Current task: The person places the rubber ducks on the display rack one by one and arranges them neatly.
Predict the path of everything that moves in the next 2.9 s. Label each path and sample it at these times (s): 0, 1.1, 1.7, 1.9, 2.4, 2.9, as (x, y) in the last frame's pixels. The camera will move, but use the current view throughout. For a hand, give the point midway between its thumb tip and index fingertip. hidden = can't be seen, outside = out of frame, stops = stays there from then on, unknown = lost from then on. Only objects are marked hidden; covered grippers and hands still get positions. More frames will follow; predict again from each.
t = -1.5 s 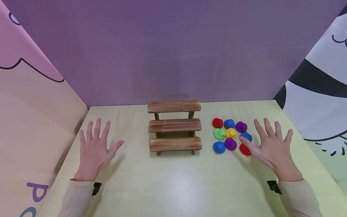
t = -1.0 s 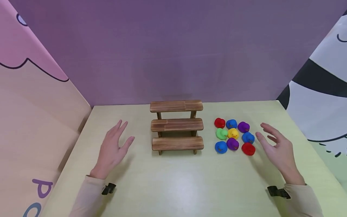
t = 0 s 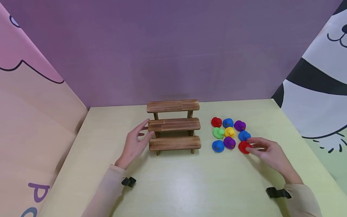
red rubber duck: (245, 147) (242, 141) (228, 126) (223, 122) (211, 117) (201, 112)
right hand: (251, 143) (248, 139) (236, 124) (230, 121) (219, 115) (207, 109)

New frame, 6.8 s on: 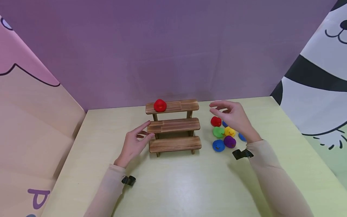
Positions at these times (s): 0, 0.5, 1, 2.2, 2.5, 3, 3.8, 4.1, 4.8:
blue rubber duck: (242, 137) (242, 137) (242, 137) (244, 135) (244, 135) (244, 132) (237, 123) (231, 119) (217, 108)
right hand: (215, 108) (231, 115) (249, 124) (249, 133) (249, 133) (249, 129) (242, 120) (238, 117) (225, 106)

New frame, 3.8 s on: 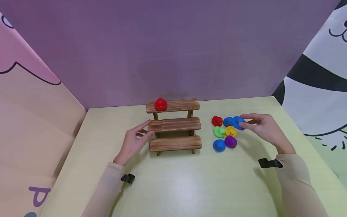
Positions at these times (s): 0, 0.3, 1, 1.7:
blue rubber duck: (239, 123) (232, 119) (218, 107) (201, 102)
right hand: (243, 120) (239, 117) (226, 106) (208, 100)

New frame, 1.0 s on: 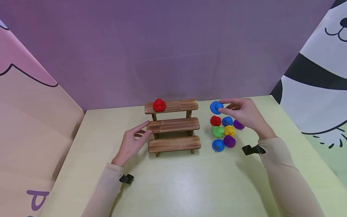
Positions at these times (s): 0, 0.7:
blue rubber duck: (216, 107) (199, 102)
right hand: (224, 106) (206, 100)

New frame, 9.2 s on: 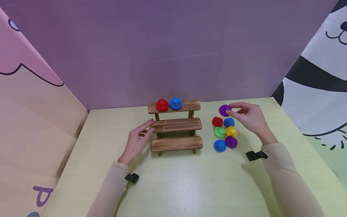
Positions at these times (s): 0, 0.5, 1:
purple rubber duck: (225, 110) (219, 106) (210, 101)
right hand: (233, 109) (227, 104) (218, 100)

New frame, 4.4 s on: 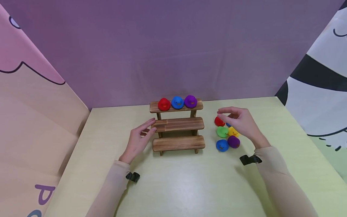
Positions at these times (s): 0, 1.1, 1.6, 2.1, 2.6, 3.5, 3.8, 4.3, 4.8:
purple rubber duck: (234, 142) (233, 142) (233, 142) (234, 142) (233, 138) (216, 126) (208, 124) (196, 123) (186, 122)
right hand: (223, 114) (239, 136) (239, 139) (240, 139) (239, 134) (223, 123) (216, 121) (202, 120) (193, 120)

